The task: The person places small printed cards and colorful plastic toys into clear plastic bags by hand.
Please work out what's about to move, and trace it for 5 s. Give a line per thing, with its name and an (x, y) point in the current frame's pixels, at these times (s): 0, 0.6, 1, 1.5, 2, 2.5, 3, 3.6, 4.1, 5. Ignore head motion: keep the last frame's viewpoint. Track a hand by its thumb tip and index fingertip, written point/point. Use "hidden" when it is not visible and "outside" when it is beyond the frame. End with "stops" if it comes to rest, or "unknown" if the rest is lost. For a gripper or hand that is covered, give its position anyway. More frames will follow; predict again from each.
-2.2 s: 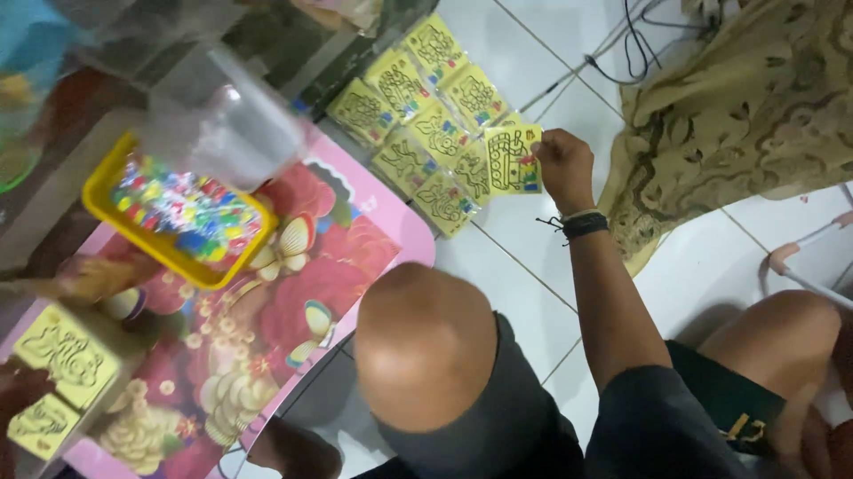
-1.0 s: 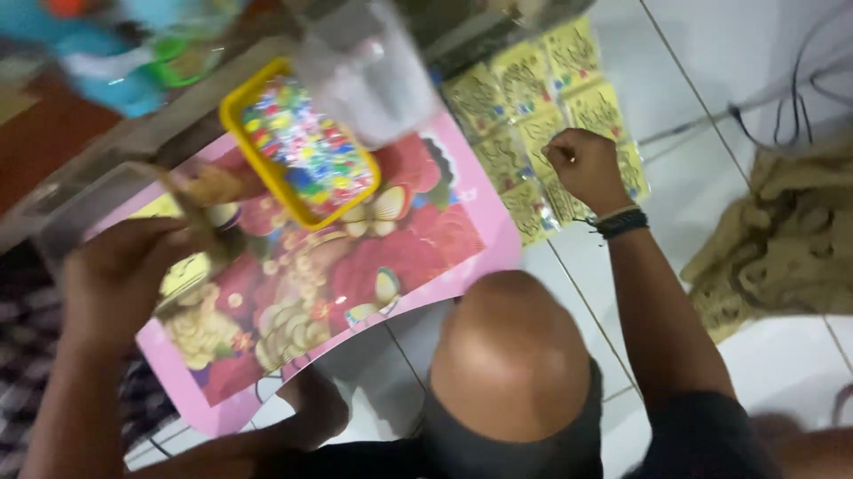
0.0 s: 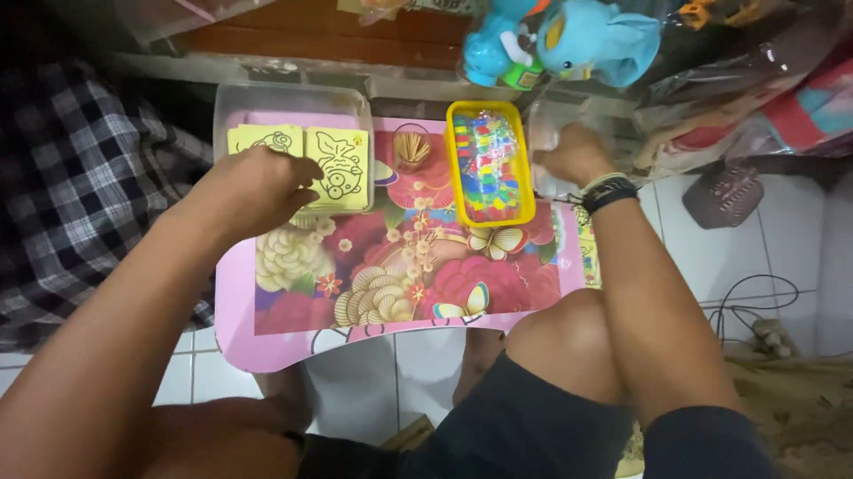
clear plastic bag: hidden hidden (461, 166) (419, 175) (409, 184) (394, 166) (334, 126) (376, 177) (401, 151) (246, 49)
clear plastic bag: hidden hidden hidden hidden hidden hidden (423, 189) (400, 237) stops
left hand: (303, 195)/(306, 187) (302, 186)/(310, 176) (417, 230)/(408, 71) (400, 198)/(400, 185) (394, 205)/(386, 194) (378, 190)/(368, 183) (331, 142)/(324, 145) (365, 168)/(371, 159) (403, 169)/(405, 153) (232, 84)/(219, 64)
right hand: (533, 156)/(561, 151) (560, 127)/(558, 127) (465, 202)/(459, 210) (469, 163)/(470, 151) (451, 175)/(450, 166) (446, 171)/(460, 127) (461, 199)/(454, 194) (444, 119)/(425, 122) (456, 124)/(465, 104) (383, 167)/(374, 143)

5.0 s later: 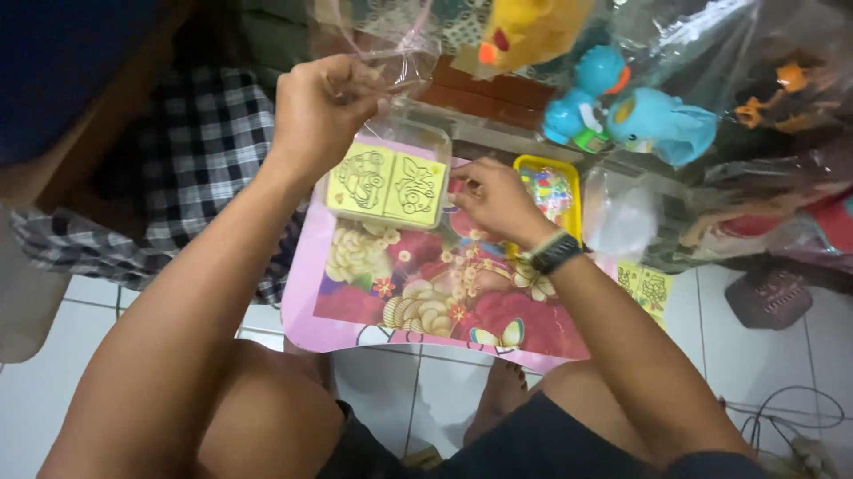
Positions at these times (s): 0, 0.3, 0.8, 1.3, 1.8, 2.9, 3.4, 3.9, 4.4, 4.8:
clear plastic bag: (397, 87) (376, 82) (388, 85) (394, 85) (452, 118) (475, 212) (482, 207) (466, 217) (443, 176) (438, 176)
yellow card with car drawing: (360, 178) (360, 178) (355, 185) (365, 182) (612, 99) (661, 170) (612, 186) (571, 220) (497, 190) (494, 193)
left hand: (377, 108)/(375, 92) (354, 115)/(355, 97) (360, 118)/(366, 99) (373, 111)/(374, 87) (443, 153)/(440, 128) (476, 189)/(474, 185) (479, 213)/(474, 199) (457, 219)/(466, 204) (427, 188)/(422, 179) (429, 199)/(420, 188)
right hand: (457, 199)/(454, 179) (374, 191)/(402, 148) (372, 196)/(399, 161) (399, 165)/(403, 159) (643, 115)/(642, 131) (567, 168)/(580, 173) (533, 174)/(543, 155) (507, 193)/(519, 191) (543, 209)/(541, 194) (509, 207)/(512, 182)

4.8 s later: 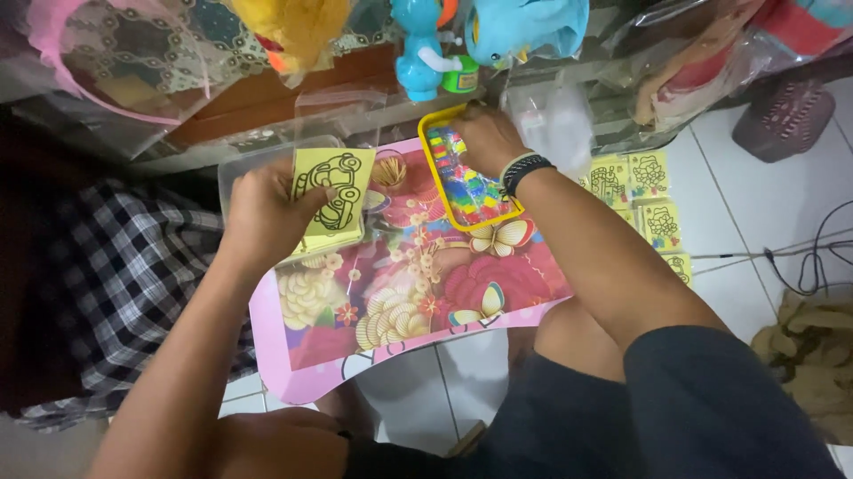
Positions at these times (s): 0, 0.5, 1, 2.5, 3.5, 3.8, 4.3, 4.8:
clear plastic bag: (333, 173) (336, 154) (371, 175) (382, 197) (384, 210) (379, 211) (365, 188) (311, 139)
yellow card with car drawing: (333, 190) (333, 182) (367, 187) (378, 209) (383, 219) (379, 218) (362, 195) (313, 156)
small strip of colorful plastic pieces: hidden (472, 142) (419, 195) (390, 185) (391, 204) (391, 216) (379, 201) (327, 156)
left hand: (334, 199)/(321, 192) (334, 191)/(324, 176) (365, 206)/(348, 176) (375, 219)/(367, 202) (365, 193)/(374, 210) (364, 197)/(368, 219) (357, 202)/(345, 198) (306, 171)/(297, 159)
right hand: (460, 155)/(452, 127) (488, 134)/(482, 122) (432, 190)/(427, 184) (415, 182)/(413, 177) (410, 179)/(405, 175) (404, 182)/(402, 188) (409, 156)/(393, 160) (402, 165)/(398, 163)

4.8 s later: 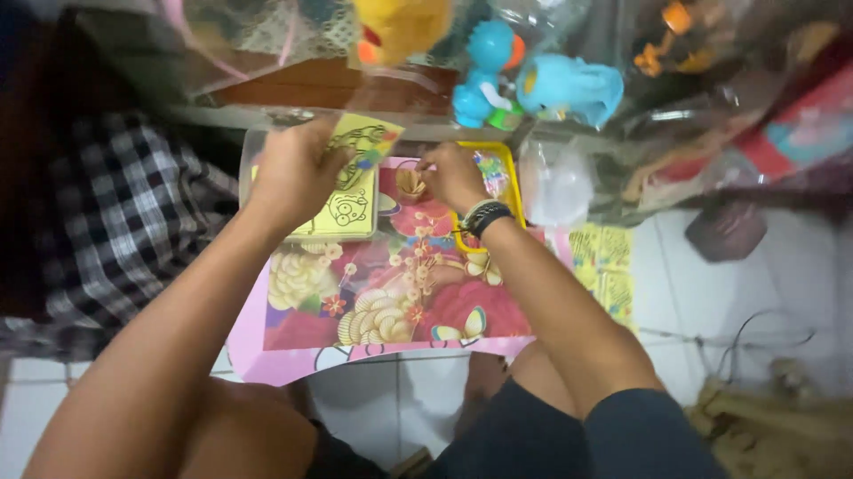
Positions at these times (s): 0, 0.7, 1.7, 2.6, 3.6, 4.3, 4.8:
clear plastic bag: (365, 130) (358, 117) (387, 120) (422, 132) (438, 173) (432, 169) (444, 182)
yellow card with car drawing: (363, 146) (348, 139) (375, 140) (411, 151) (432, 185) (429, 186) (442, 194)
small strip of colorful plastic pieces: (376, 149) (353, 153) (384, 151) (427, 158) (454, 192) (456, 193) (467, 203)
wooden toothpick: hidden hidden hidden (525, 116) (498, 136) hidden hidden
left hand: (353, 158)/(346, 145) (333, 154)/(329, 152) (368, 153)/(368, 143) (397, 166)/(394, 144) (409, 188)/(406, 186) (422, 197)/(421, 182) (405, 159)/(404, 166)
right hand: (425, 176)/(422, 174) (428, 170)/(424, 172) (416, 162)/(422, 166) (567, 108)/(572, 109) (479, 163)/(481, 160) (474, 155)/(468, 156) (476, 149)/(464, 166)

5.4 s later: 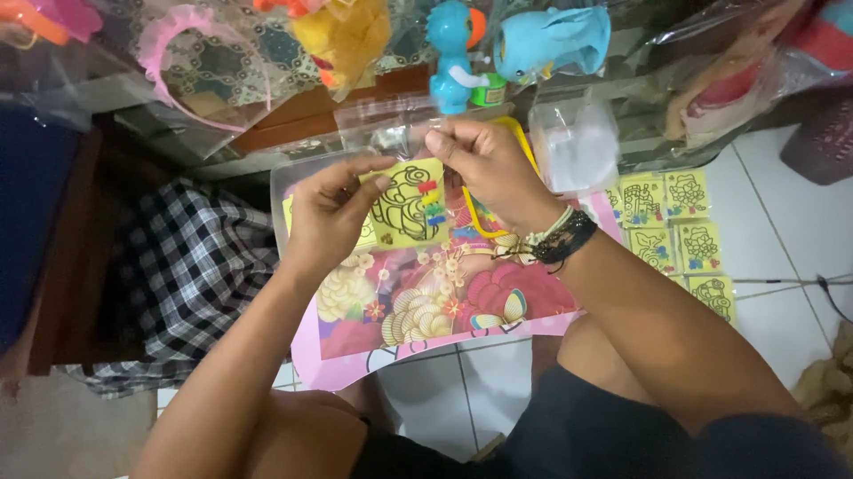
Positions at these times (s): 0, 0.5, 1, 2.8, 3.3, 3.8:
clear plastic bag: (397, 180) (394, 174) (400, 191) (696, 246) (660, 229) (674, 171)
yellow card with car drawing: (405, 202) (398, 194) (400, 193) (696, 246) (660, 229) (674, 171)
small strip of colorful plastic pieces: (432, 204) (421, 194) (422, 194) (718, 252) (712, 229) (704, 201)
left hand: (392, 182)/(393, 162) (384, 179)/(377, 150) (381, 182)/(380, 164) unknown
right hand: (427, 136)/(417, 147) (418, 170)/(413, 140) (426, 169)/(422, 161) (729, 241)/(731, 241) (687, 227)/(703, 220) (678, 259)/(674, 251)

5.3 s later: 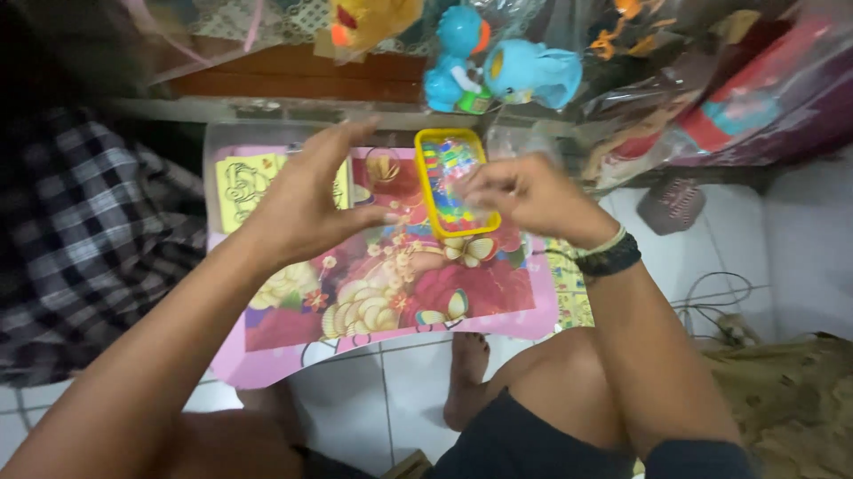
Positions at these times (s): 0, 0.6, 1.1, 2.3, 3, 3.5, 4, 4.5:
clear plastic bag: (453, 197) (407, 193) (386, 186) (291, 77) (287, 92) (320, 60) (402, 126) (399, 156)
yellow card with car drawing: (245, 189) (245, 189) (245, 189) (245, 189) (296, 167) (341, 147) (573, 41) (477, 84)
left hand: (390, 226)/(377, 127) (401, 208)/(410, 195) (392, 191)/(381, 189) (280, 110)/(270, 113) (280, 104)/(275, 100) (313, 74)/(306, 71) (405, 155)/(396, 153) (411, 160)/(425, 149)
right hand: (483, 193)/(470, 192) (433, 162)/(425, 156) (416, 193)/(416, 173) (342, 183)/(334, 165) (288, 163)/(288, 152) (372, 128)/(376, 126) (603, 60)/(610, 70) (518, 91)/(518, 95)

